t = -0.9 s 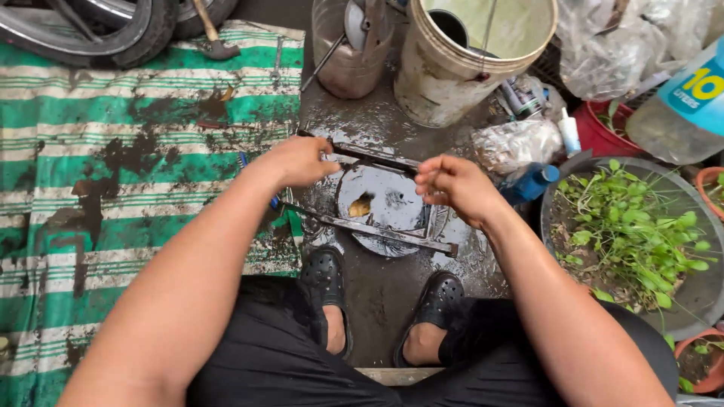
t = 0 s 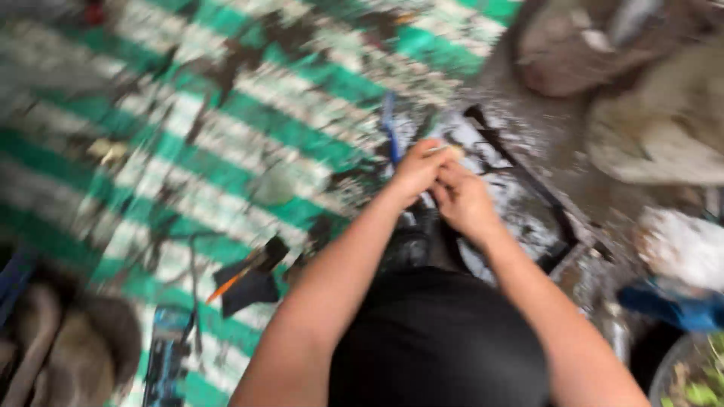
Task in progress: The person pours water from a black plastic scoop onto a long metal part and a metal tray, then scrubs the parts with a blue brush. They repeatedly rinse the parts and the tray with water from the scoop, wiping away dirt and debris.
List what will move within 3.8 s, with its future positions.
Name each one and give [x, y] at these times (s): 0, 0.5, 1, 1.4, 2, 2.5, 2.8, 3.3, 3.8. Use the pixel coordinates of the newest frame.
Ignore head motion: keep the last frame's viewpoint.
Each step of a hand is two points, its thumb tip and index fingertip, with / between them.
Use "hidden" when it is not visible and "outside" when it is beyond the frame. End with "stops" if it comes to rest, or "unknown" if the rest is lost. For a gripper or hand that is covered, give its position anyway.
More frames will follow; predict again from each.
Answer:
small yellow sponge: [450, 151] [200, 201] hidden hidden hidden hidden hidden hidden hidden
black sandpaper sheet: [247, 289] [247, 289] [247, 289] [252, 280] [164, 274] [224, 249] [231, 276] [241, 265] [234, 270]
orange-handled paintbrush: [248, 269] [248, 269] [248, 269] [255, 268] [185, 303] stops
left hand: [448, 152]/[441, 146] [186, 202]/[191, 190] [205, 303]/[195, 311] [233, 294]/[235, 299] [153, 268]/[142, 269] [176, 212]/[183, 176] [223, 214]/[224, 206] [240, 194]/[240, 192] [228, 212]/[227, 204]
right hand: [436, 186]/[433, 179] [575, 246]/[569, 242] [646, 237]/[637, 232] [575, 227]/[564, 220] [195, 255]/[215, 173] [262, 212]/[258, 201] [253, 223]/[255, 216] [237, 221]/[251, 221] [256, 241]/[264, 225]

